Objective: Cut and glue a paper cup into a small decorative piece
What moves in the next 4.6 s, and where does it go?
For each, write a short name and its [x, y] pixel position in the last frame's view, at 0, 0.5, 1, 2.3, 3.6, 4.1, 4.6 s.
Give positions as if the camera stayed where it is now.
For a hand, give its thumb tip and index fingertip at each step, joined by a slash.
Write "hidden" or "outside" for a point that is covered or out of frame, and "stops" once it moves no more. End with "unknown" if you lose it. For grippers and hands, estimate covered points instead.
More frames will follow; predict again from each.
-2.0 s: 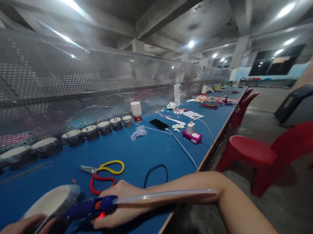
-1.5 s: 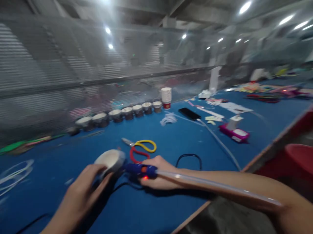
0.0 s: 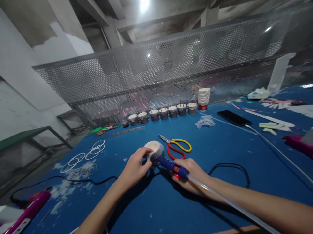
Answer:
blue hot glue gun: [173, 168] [172, 166] [171, 165] [173, 165] [179, 164] [181, 162] [181, 162]
left hand: [149, 159]/[153, 156] [149, 157]/[153, 155] [150, 156]/[153, 155] [150, 156]/[153, 154] [147, 156]/[155, 154] [154, 155]/[157, 157] [155, 157]/[156, 158]
right hand: [174, 176]/[175, 176] [172, 173]/[175, 174] [172, 173]/[174, 173] [172, 172]/[176, 174] [178, 170]/[183, 175] [178, 167]/[183, 173] [178, 167]/[184, 173]

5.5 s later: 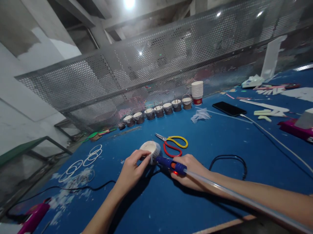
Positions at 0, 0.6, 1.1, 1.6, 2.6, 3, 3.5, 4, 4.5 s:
blue hot glue gun: [172, 166] [169, 164] [168, 163] [167, 161] [169, 163] [173, 161] [174, 160] stops
right hand: [172, 173]/[175, 174] [170, 171]/[173, 172] [168, 169]/[172, 170] [168, 167]/[171, 169] [169, 168]/[172, 170] [172, 167]/[176, 171] [172, 165]/[177, 170] stops

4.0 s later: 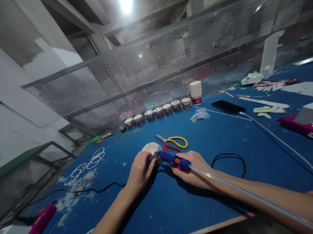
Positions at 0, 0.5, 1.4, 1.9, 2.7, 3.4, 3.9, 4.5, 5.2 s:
blue hot glue gun: [175, 161] [175, 159] [177, 156] [177, 155] [178, 151] [200, 143] [208, 129] [197, 132] [182, 125]
left hand: [154, 160]/[153, 159] [153, 160]/[152, 155] [152, 165]/[151, 155] [156, 157]/[153, 159] [160, 170]/[151, 149] [125, 165]/[128, 170] [134, 160]/[140, 155] [147, 155]/[149, 156] [141, 152]/[142, 153]
right hand: [173, 166]/[178, 170] [174, 165]/[178, 170] [174, 163]/[179, 167] [174, 162]/[177, 166] [176, 157]/[182, 161] [194, 147]/[193, 154] [208, 138]/[211, 137] [206, 136]/[199, 132] [180, 127]/[181, 128]

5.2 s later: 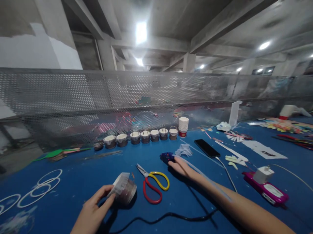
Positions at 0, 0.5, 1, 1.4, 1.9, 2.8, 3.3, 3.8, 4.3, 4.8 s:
paper cup wrapped in twine and white ribbon: [125, 190] [126, 192] [131, 199] [133, 201] [133, 201] [146, 191] [145, 220] [139, 201] [119, 182] [126, 192]
scissors with red and yellow handles: [152, 181] [152, 181] [152, 180] [157, 174] [150, 187] [162, 175] [159, 190] [156, 184] [156, 178] [154, 185]
left hand: [118, 190]/[118, 190] [118, 194]/[120, 191] [124, 206]/[128, 197] [104, 193]/[111, 193] [119, 201]/[129, 199] [107, 188]/[108, 192] [117, 188]/[114, 204] [134, 215]/[134, 179] [117, 187]/[113, 168] [119, 198]/[120, 176]
right hand: [165, 160]/[166, 161] [180, 182]/[177, 181] [157, 187]/[155, 183] [159, 179]/[160, 172] [147, 203]/[145, 179] [159, 190]/[154, 175] [157, 214]/[150, 186] [152, 201]/[151, 173] [152, 181]/[153, 178] [146, 190]/[152, 177]

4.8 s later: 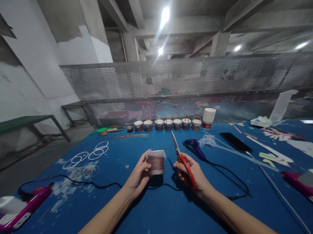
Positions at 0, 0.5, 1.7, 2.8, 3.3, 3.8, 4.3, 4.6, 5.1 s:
paper cup wrapped in twine and white ribbon: [156, 162] [162, 164] [166, 179] [161, 168] [162, 167] [163, 166] [154, 167] [154, 166] [157, 170]
scissors with red and yellow handles: [181, 160] [175, 165] [178, 166] [181, 160] [176, 165] [176, 162] [186, 157] [181, 166] [179, 168]
left hand: [152, 164]/[151, 150] [159, 167]/[155, 156] [155, 161]/[163, 162] [155, 163]/[156, 165] [152, 166]/[158, 163] [153, 165]/[156, 167] [148, 161]/[151, 162] [146, 163]/[151, 156] [150, 172]/[160, 167]
right hand: [174, 162]/[177, 155] [168, 171]/[174, 157] [173, 175]/[171, 160] [174, 164]/[177, 153] [168, 172]/[174, 158] [170, 169]/[174, 158] [182, 159]/[180, 153] [178, 165]/[174, 170] [177, 166]/[175, 176]

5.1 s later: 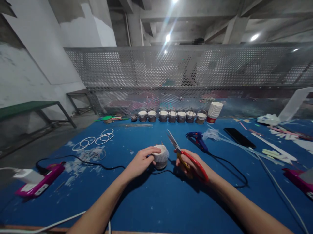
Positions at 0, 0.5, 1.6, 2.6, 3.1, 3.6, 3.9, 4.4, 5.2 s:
scissors with red and yellow handles: [182, 156] [188, 158] [197, 164] [196, 166] [192, 169] [191, 175] [188, 178] [183, 181] [182, 180]
left hand: [154, 158]/[163, 155] [150, 154]/[158, 154] [144, 144]/[143, 154] [152, 151]/[155, 153] [157, 150]/[159, 151] [152, 151]/[155, 153] [152, 151]/[151, 153] [151, 154]/[151, 156] [152, 155]/[150, 158]
right hand: [180, 154]/[178, 163] [185, 157]/[182, 161] [195, 155]/[185, 159] [195, 157]/[183, 162] [192, 165]/[183, 170] [193, 181]/[187, 182] [189, 187]/[183, 186] [183, 197]/[179, 190] [178, 194]/[176, 186]

